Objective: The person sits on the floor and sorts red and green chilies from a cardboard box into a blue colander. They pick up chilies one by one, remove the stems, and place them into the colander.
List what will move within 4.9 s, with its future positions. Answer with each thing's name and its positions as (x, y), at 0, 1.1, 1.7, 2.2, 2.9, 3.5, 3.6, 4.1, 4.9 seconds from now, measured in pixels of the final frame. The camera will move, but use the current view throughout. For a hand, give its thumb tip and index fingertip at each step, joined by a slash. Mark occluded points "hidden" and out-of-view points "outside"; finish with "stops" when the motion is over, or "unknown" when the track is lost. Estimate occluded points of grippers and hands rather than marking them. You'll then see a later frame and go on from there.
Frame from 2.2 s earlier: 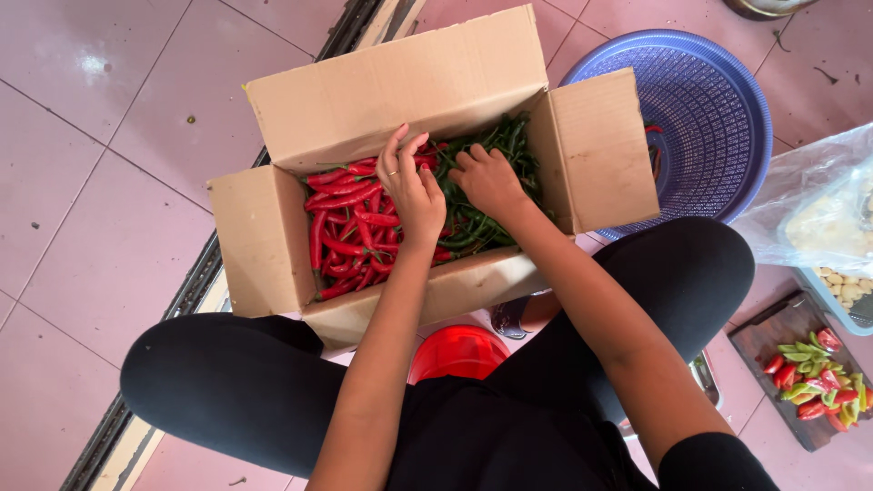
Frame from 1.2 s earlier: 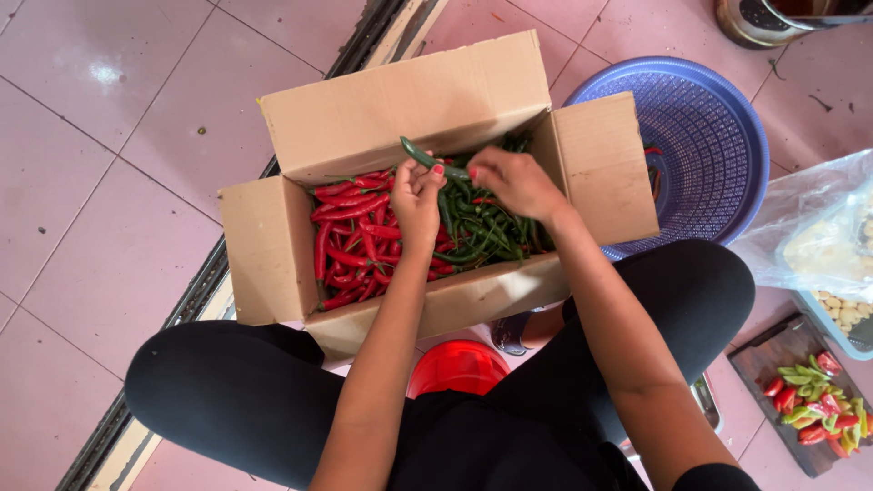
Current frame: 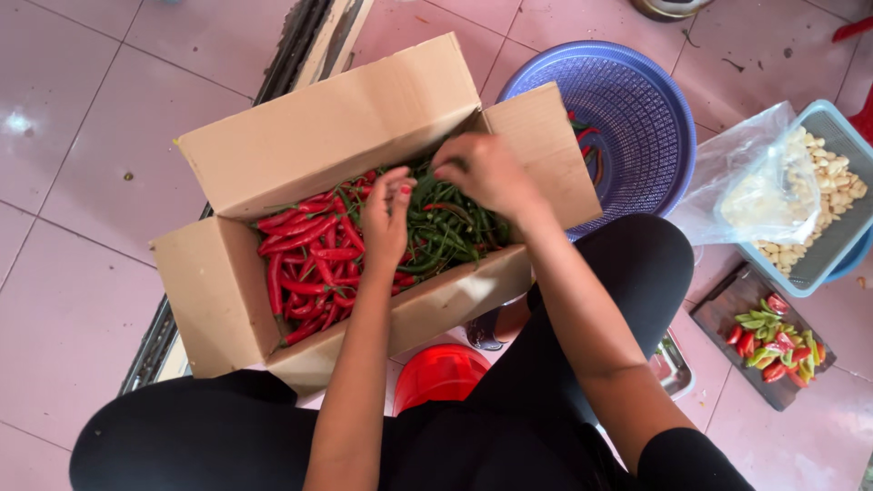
small green chili: hidden (428, 173) (417, 177) (407, 180) hidden hidden hidden hidden hidden
half-ripe red and green chili: (449, 209) (449, 209) (449, 209) (449, 209) (449, 209) (428, 193) (414, 177) (378, 175) (384, 178)
left hand: (403, 187)/(403, 175) (427, 185)/(422, 169) (411, 184)/(411, 170) (406, 184)/(393, 160) (388, 185)/(376, 161) (403, 183)/(390, 160) (414, 185)/(389, 158) (379, 174)/(369, 168) (384, 173)/(373, 161)
right hand: (444, 166)/(442, 155) (443, 153)/(442, 150) (439, 153)/(436, 159) (438, 164)/(444, 163) (540, 101)/(569, 89) (451, 203)/(462, 192) (441, 193)/(451, 186) (412, 187)/(413, 199) (418, 178)/(415, 189)

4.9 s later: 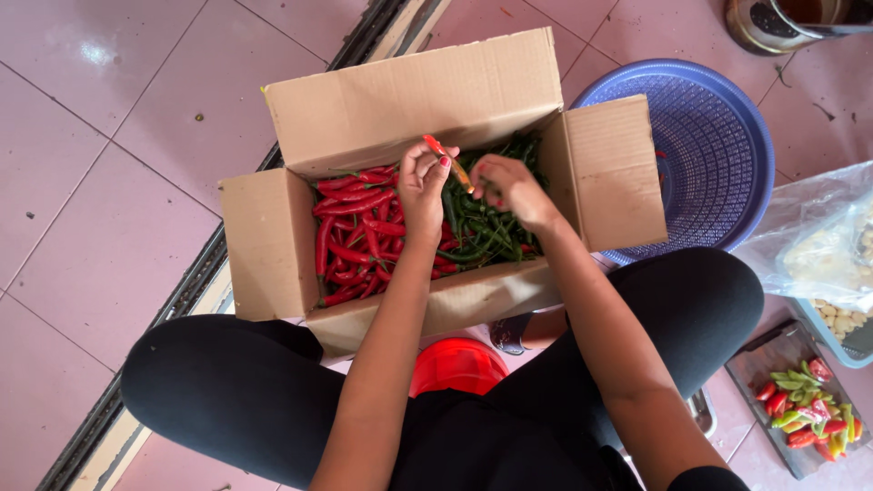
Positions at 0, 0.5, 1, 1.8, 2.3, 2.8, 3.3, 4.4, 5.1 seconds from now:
half-ripe red and green chili: (452, 164) (669, 130) hidden hidden hidden hidden hidden hidden hidden
dark green chili: hidden hidden hidden (471, 182) (473, 189) (463, 183) (627, 89) hidden hidden
bent green chili: hidden hidden hidden hidden hidden hidden hidden (504, 190) (448, 160)
left hand: (446, 160)/(437, 146) (450, 168)/(443, 150) (433, 167)/(428, 149) (456, 188)/(459, 162) (472, 193)/(466, 178) (461, 183)/(460, 163) (466, 184)/(465, 162) (508, 206)/(498, 173) (435, 150)/(440, 131)
right hand: (478, 171)/(472, 181) (701, 110)/(659, 110) (490, 211)/(488, 201) (485, 215)/(479, 191) (489, 184)/(493, 193) (507, 188)/(491, 171) (628, 115)/(637, 121) (499, 164)/(509, 162) (480, 177)/(485, 176)

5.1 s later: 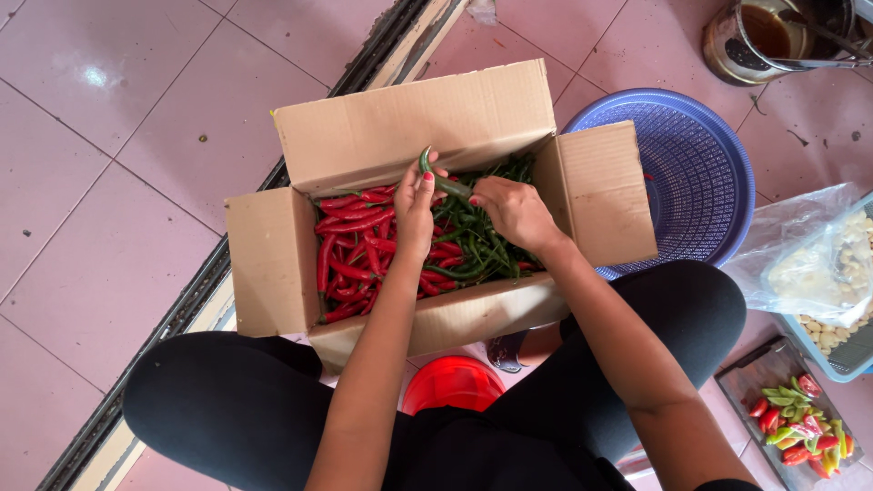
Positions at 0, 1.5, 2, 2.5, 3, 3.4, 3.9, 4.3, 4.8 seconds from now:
long curved green chili: hidden hidden (471, 201) (507, 175) (451, 139) (439, 142) (484, 161) (617, 92) hidden
left hand: (431, 172)/(436, 154) (446, 234)/(456, 222) (461, 195)/(465, 188) (472, 201)/(475, 178) (449, 184)/(447, 172) (440, 180)/(444, 171) (453, 184)/(459, 170) (458, 197)/(463, 180) (451, 196)/(456, 179)
right hand: (475, 199)/(479, 197) (621, 149)/(664, 141) (481, 216)/(484, 189) (502, 170)/(500, 181) (464, 205)/(469, 199) (467, 204)/(473, 204) (499, 179)/(520, 134) (660, 112)/(655, 115) (671, 126)/(682, 119)

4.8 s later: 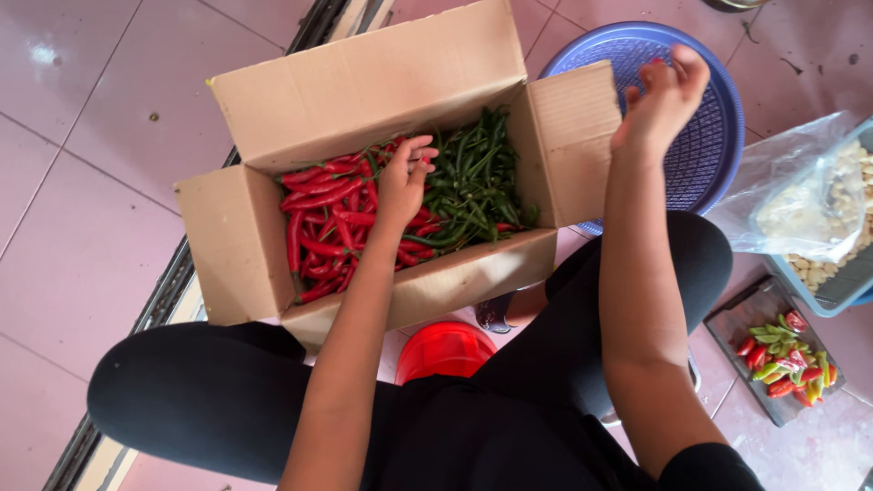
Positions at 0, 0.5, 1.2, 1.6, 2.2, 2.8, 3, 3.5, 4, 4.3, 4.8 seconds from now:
slender green chili: hidden hidden (405, 129) (401, 138) (400, 136) (572, 77) (635, 56) hidden hidden hidden hidden
curved dark green chili: hidden hidden hidden (477, 140) (477, 140) (477, 140) (477, 140) (477, 140) (473, 131) (420, 125) (399, 129)
left hand: (426, 157)/(429, 138) (425, 157)/(428, 135) (419, 142)/(414, 132) (403, 134)/(408, 139) (398, 134)/(409, 135) (442, 162)/(436, 139) (438, 167)/(436, 146) (438, 170)/(435, 149) (444, 156)/(437, 140) (455, 165)/(446, 133) (422, 140)/(415, 115)
right hand: (654, 60)/(666, 50) (481, 149)/(472, 151) (438, 167)/(442, 154) (436, 156)/(454, 162) (463, 204)/(459, 190) (556, 89)/(567, 94) (620, 87)/(640, 100) (539, 114)/(545, 103) (480, 176)/(475, 172) (452, 154)/(459, 136) (446, 154)/(450, 149)

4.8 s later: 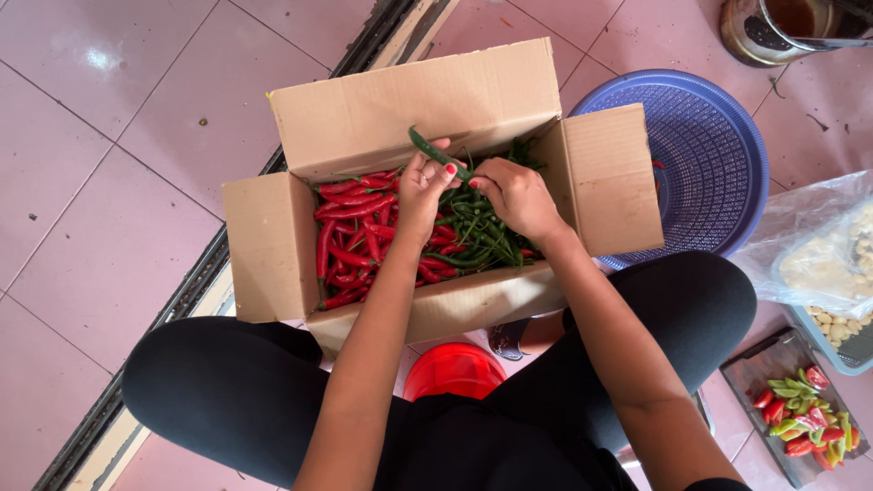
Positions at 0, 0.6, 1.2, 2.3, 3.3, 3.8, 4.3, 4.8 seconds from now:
curved dark green chili: (436, 154) (447, 162) (459, 152) hidden hidden hidden hidden hidden
straight light green chili: hidden hidden hidden (480, 207) (439, 176) (449, 176) (580, 99) hidden
left hand: (452, 166)/(447, 142) (442, 164)/(458, 160) (463, 175)/(471, 161) (467, 179)/(462, 179) (419, 159)/(427, 153) (426, 163)/(429, 152) (464, 190)/(460, 164) (463, 231)/(469, 214)
right hand: (475, 181)/(479, 177) (468, 204)/(472, 199) (481, 196)/(479, 184) (510, 177)/(503, 160) (477, 209)/(482, 209) (485, 201)/(490, 160) (605, 123)/(585, 107) (607, 130)/(614, 112)

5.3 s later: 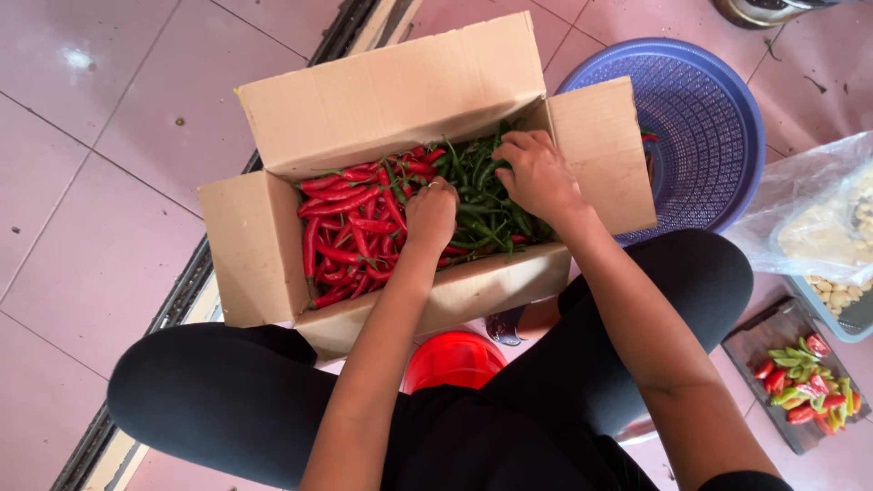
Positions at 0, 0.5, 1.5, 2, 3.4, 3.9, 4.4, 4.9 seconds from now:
short plump green chili: hidden hidden hidden hidden (444, 155) (448, 155) (445, 163) (678, 61)
left hand: (448, 200)/(450, 199) (437, 158)/(434, 149) (435, 155)/(435, 145) (451, 200)/(455, 185) (438, 157)/(433, 140) (423, 153)/(430, 159) (418, 156)/(424, 170) (455, 194)/(449, 191)
right hand: (500, 172)/(497, 156) (482, 161)/(489, 156) (484, 156)/(497, 158) (629, 89)/(683, 71) (463, 165)/(462, 161) (468, 163)/(462, 142) (464, 167)/(454, 152) (668, 79)/(685, 63)

